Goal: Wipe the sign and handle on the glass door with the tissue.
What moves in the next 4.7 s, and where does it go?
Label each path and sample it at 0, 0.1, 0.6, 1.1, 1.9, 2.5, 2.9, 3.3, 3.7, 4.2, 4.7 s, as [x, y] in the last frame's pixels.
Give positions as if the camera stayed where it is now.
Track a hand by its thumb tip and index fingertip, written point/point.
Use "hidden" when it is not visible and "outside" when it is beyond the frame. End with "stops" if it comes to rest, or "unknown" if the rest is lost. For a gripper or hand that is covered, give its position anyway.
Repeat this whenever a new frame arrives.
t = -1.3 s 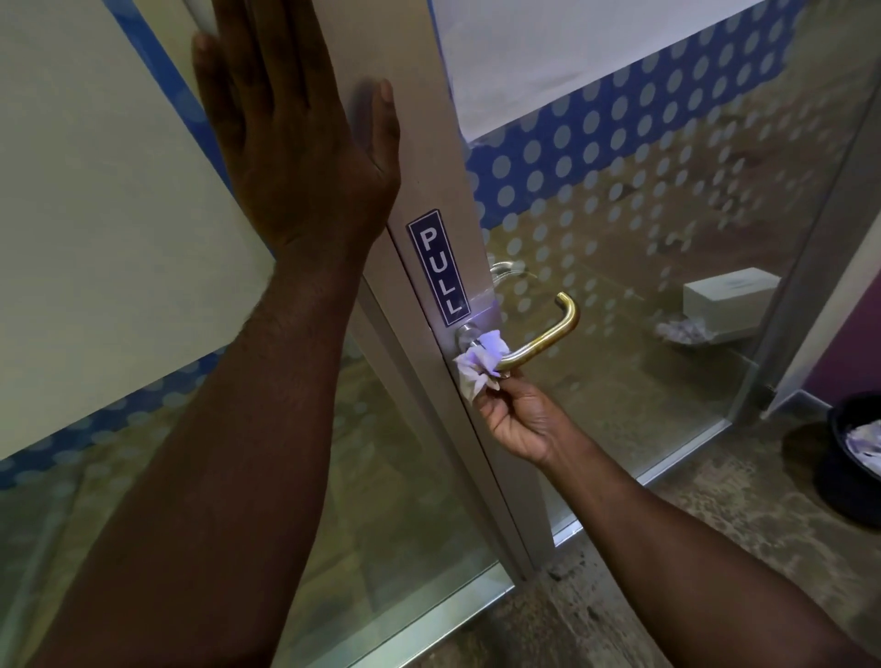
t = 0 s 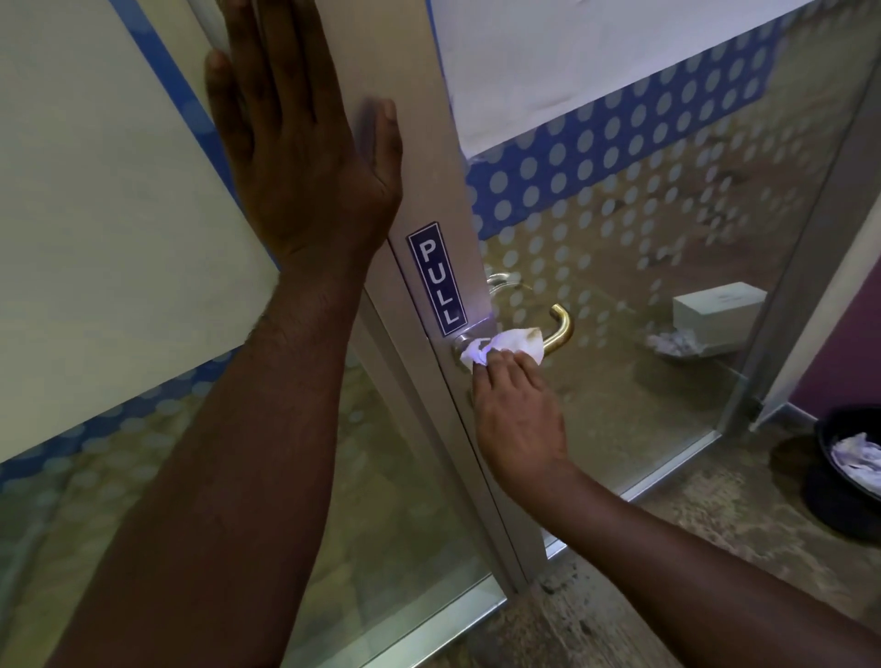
crumpled white tissue: [504, 346] [496, 347] [490, 351] [481, 354] [528, 343] [500, 434] [503, 377] [514, 372] [511, 374] [524, 370] [570, 341]
right hand: [490, 386]/[478, 357] [485, 381]/[471, 365] [502, 394]/[486, 371] [497, 390]/[490, 381] [546, 352]/[528, 343] [513, 432]/[504, 421] [491, 390]/[492, 372] [510, 386]/[504, 367] [514, 391]/[492, 371] [530, 385]/[509, 358] [560, 352]/[549, 332]

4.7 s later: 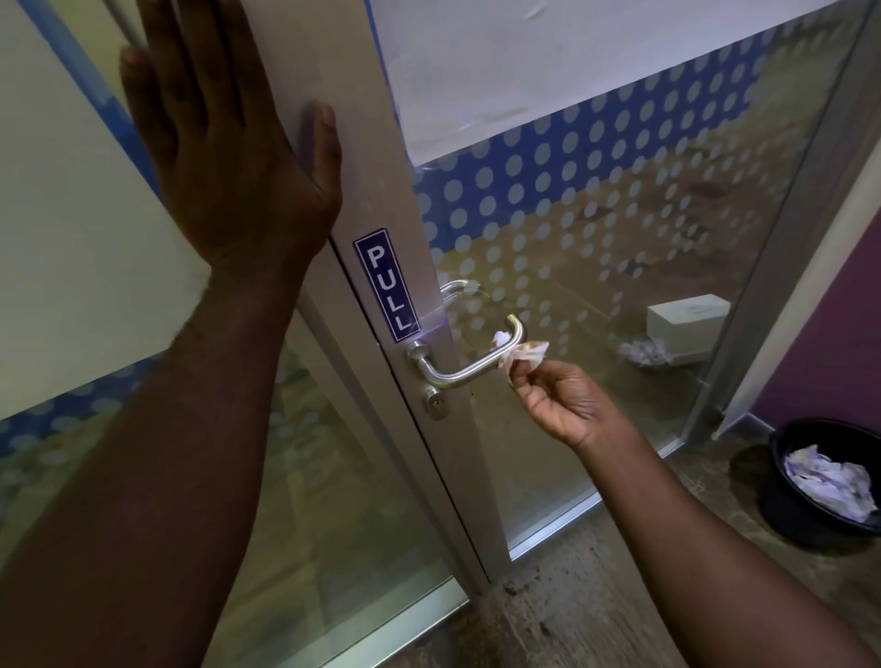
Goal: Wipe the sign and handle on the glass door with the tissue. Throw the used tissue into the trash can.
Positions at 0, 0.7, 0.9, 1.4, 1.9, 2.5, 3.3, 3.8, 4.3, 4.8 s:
crumpled white tissue: [520, 351] [495, 332] [503, 326] [525, 329] [500, 356] [429, 425] [573, 548] [746, 522] outside [871, 459]
left hand: [323, 93]/outside [325, 92]/outside [322, 91]/outside [323, 92]/outside [324, 96]/[202, 6] [318, 98]/[206, 15] [586, 558]/[590, 542] [726, 518]/[738, 521] [880, 439]/[871, 441] [857, 459]/[844, 453]
right hand: [509, 362]/[502, 341] [503, 365]/[484, 337] [518, 350]/[494, 335] [526, 325]/[512, 329] [501, 364]/[486, 344] [427, 433]/[413, 416] [589, 545]/[575, 539] [763, 521]/[765, 516] outside outside

